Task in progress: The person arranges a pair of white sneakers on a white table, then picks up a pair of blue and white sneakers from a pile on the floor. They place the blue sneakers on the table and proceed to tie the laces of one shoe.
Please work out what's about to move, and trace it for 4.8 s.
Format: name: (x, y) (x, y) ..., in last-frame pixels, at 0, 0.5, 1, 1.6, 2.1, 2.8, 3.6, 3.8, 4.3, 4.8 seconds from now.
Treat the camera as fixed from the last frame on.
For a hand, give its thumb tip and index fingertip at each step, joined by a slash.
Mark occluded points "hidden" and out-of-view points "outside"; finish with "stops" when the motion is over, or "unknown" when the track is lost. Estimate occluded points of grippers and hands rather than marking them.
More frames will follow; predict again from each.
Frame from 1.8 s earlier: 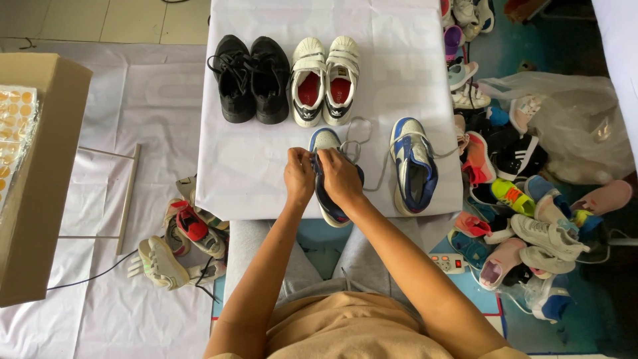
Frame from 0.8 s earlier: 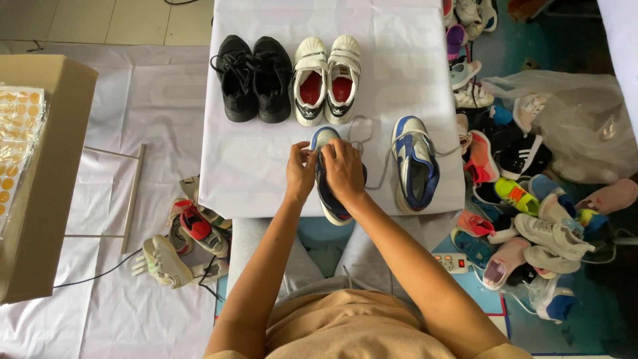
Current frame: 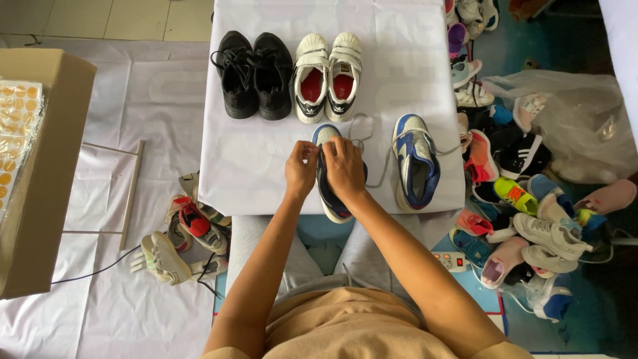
grey shoelace: (356, 141) (355, 141) (355, 140) (355, 140) (353, 141) (344, 140) (342, 141) (341, 140) (337, 141) (328, 142)
left hand: (316, 149)/(315, 146) (314, 150)/(303, 140) (312, 150)/(313, 150) (315, 152)/(316, 149) (303, 152)/(298, 148) (314, 145)/(314, 146) (313, 152)/(315, 150) (316, 152)/(315, 150) (308, 148)/(309, 149) (305, 149)/(309, 148)

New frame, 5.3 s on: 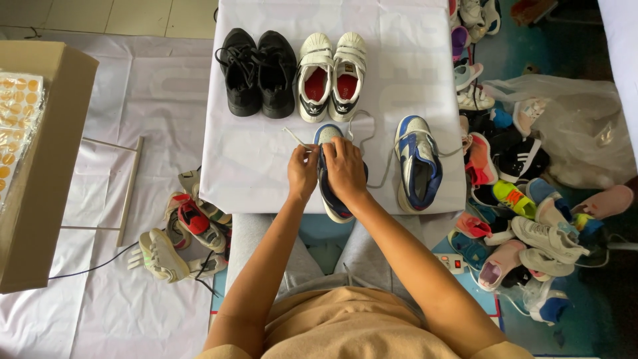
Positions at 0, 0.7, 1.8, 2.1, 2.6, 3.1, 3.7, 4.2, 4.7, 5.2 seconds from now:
grey shoelace: (324, 144) (316, 145) (308, 146) (302, 147) (298, 147) (292, 147) stops
left hand: (317, 150)/(317, 149) (311, 148)/(313, 146) (321, 148)/(319, 145) (303, 147)/(306, 148) (314, 152)/(314, 151) (304, 149)/(307, 150) (303, 145)/(305, 147) (309, 149)/(312, 146) (315, 152)/(315, 148) (307, 151)/(306, 149)

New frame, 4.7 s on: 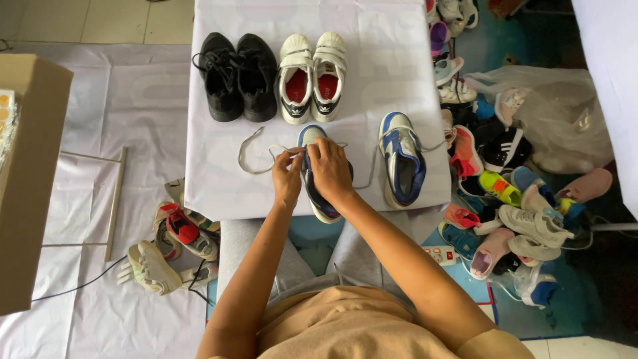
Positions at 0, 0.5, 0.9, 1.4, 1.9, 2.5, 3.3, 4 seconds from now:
left hand: (301, 154)/(301, 150) (293, 153)/(292, 152) (306, 152)/(302, 148) (285, 148)/(286, 151) (284, 150)/(288, 151) (297, 152)/(299, 152) (285, 151)/(289, 150) (284, 149)/(296, 149)

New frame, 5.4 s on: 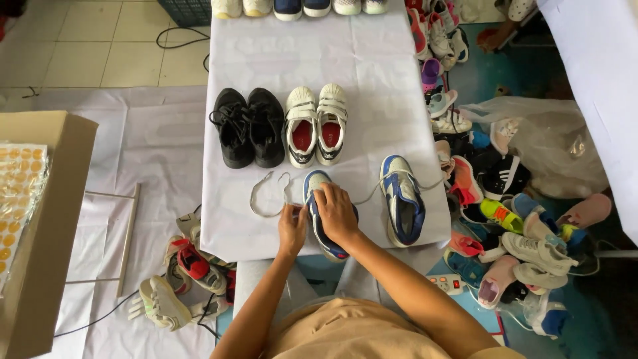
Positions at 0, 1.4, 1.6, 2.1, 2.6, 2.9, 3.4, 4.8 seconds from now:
blue and white sneaker: (327, 215) (326, 211) (327, 213) (330, 215) (341, 216) (333, 219) (333, 220) (330, 224)
grey shoelace: (280, 197) (280, 193) (280, 193) (280, 193) (280, 193) (280, 193) (291, 195) (356, 166)
left hand: (304, 207)/(303, 208) (309, 216)/(307, 217) (310, 218)/(309, 218) (311, 222)/(310, 222) (322, 224)/(322, 219) (319, 207)/(318, 206) (333, 201)/(333, 194) (349, 168)/(348, 161)
right hand: (318, 198)/(315, 193) (329, 197)/(317, 187) (329, 197)/(319, 188) (329, 202)/(321, 192) (347, 212)/(346, 190) (335, 217)/(336, 204) (343, 202)/(346, 194) (372, 145)/(358, 149)

